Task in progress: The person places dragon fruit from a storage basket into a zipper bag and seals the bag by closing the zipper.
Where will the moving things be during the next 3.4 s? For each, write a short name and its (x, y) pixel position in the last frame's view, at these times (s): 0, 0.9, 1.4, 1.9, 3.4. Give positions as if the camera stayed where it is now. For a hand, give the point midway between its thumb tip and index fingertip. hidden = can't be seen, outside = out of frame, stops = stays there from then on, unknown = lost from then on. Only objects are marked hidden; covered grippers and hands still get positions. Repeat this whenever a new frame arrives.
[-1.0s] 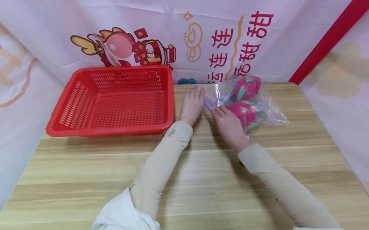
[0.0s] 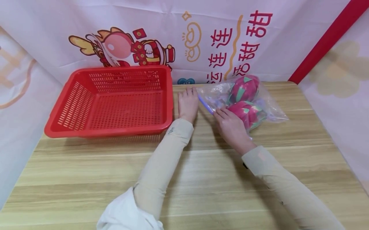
left hand: (191, 91) (188, 92) (200, 92) (227, 103) (233, 110)
right hand: (212, 117) (210, 113) (249, 90) (272, 94) (255, 101)

